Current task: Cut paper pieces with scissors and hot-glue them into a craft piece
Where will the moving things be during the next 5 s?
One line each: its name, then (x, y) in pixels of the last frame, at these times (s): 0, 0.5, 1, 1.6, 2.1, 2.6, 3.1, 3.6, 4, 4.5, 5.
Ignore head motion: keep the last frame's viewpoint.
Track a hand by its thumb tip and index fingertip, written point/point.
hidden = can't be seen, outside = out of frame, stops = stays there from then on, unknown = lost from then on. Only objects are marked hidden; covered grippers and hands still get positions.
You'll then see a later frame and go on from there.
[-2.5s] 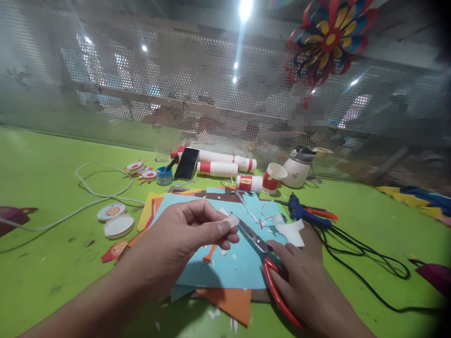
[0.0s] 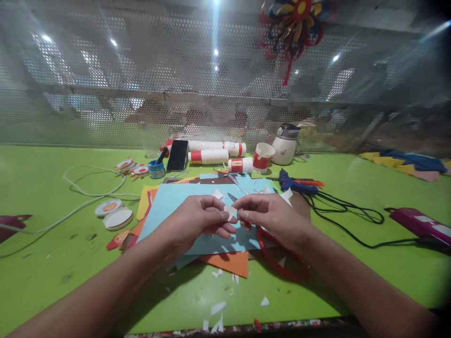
small white paper cutout: (232, 215) (233, 217) (233, 217) (231, 223) (223, 211) (176, 176) hidden hidden hidden hidden hidden
left hand: (237, 215)/(227, 214) (241, 215)/(230, 214) (241, 215)/(234, 213) (239, 218)/(235, 222) (226, 213)/(225, 213) (173, 175)/(171, 172) (130, 200)/(130, 199) (130, 205)/(130, 201) (151, 195)/(150, 197) (206, 194)/(203, 193) (221, 226)/(222, 227)
right hand: (237, 215)/(233, 214) (236, 214)/(239, 220) (238, 215)/(241, 220) (234, 218)/(238, 223) (235, 212)/(238, 219) (233, 208)/(238, 214) (235, 212)/(236, 217) (234, 213)/(236, 220) (244, 200)/(244, 206) (250, 189)/(253, 192) (236, 204)/(243, 214)

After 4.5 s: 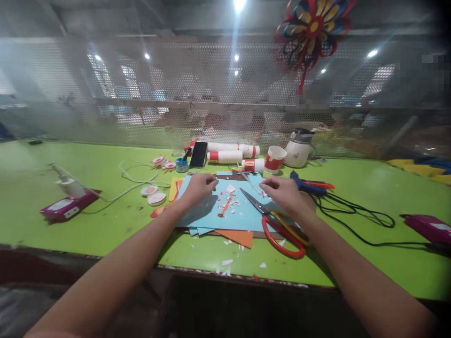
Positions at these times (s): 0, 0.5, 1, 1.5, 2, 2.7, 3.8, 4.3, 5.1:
orange paper sheet: (240, 238) (240, 238) (240, 238) (240, 238) (230, 233) (215, 243) (212, 259) (208, 301) (225, 232)
left hand: (225, 185)/(222, 185) (236, 210)/(236, 212) (224, 187)/(226, 191) (219, 181)/(219, 185) (210, 174)/(210, 178) (208, 174)/(207, 179) (150, 272)/(166, 268) unknown
right hand: (262, 183)/(264, 187) (249, 193)/(254, 203) (256, 185)/(259, 190) (248, 225)/(253, 225) (246, 240)/(249, 244) (263, 267)/(259, 273) (283, 272)/(267, 270) (291, 273)/(275, 267) (271, 238)/(251, 228)

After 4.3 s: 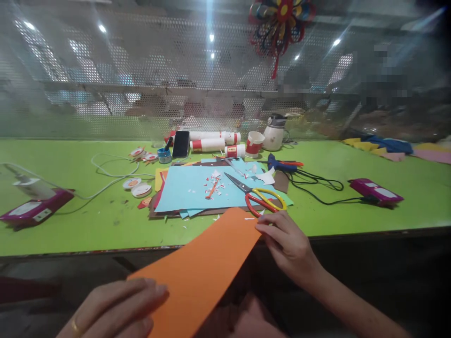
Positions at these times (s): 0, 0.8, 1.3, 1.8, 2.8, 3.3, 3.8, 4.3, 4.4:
orange paper sheet: (201, 268) (208, 211) (213, 208) (217, 208) (213, 201) stops
right hand: (266, 232)/(254, 230) (250, 209)/(233, 204) (243, 238)/(235, 245) (238, 236)/(242, 244) (237, 214)/(237, 219) (237, 230)/(237, 235) (233, 225)/(241, 236) (233, 226)/(242, 233) (232, 226)/(242, 233)

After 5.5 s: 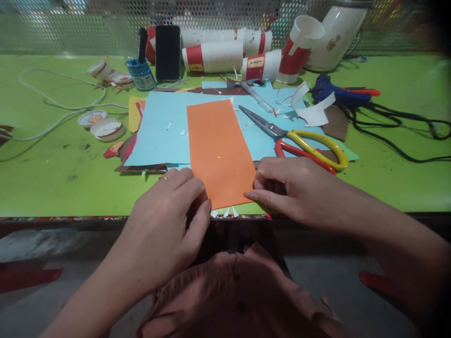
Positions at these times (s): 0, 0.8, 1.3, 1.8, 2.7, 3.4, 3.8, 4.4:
orange paper sheet: (219, 153) (219, 148) (220, 152) (219, 149) (218, 152) (220, 151) (215, 151) (231, 133)
left hand: (209, 199)/(201, 215) (209, 206)/(226, 195) (215, 215)/(237, 206) (207, 221)/(228, 209) (207, 239)/(214, 227) (201, 237)/(217, 221) (211, 246)/(211, 217) (224, 231)/(233, 207)
right hand: (248, 194)/(267, 198) (254, 192)/(263, 196) (264, 213)/(248, 196) (250, 242)/(245, 201) (225, 265)/(228, 206) (271, 188)/(279, 198) (238, 157)/(239, 145) (260, 150)/(267, 104)

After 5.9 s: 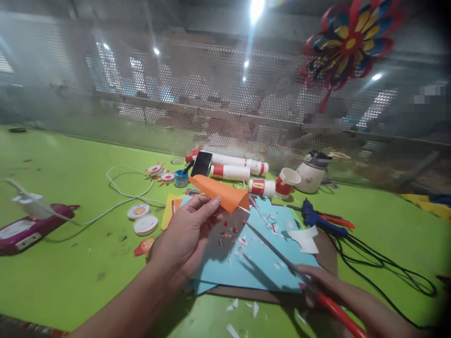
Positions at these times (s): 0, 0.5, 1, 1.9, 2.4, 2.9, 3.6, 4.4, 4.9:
scissors with red and yellow handles: (300, 275) (271, 265) (269, 264) (266, 263) (266, 265) stops
left hand: (224, 202)/(217, 201) (229, 203)/(226, 207) (234, 207)/(231, 210) (233, 208)/(229, 214) stops
right hand: (316, 297)/(297, 269) (280, 292)/(261, 278) unknown

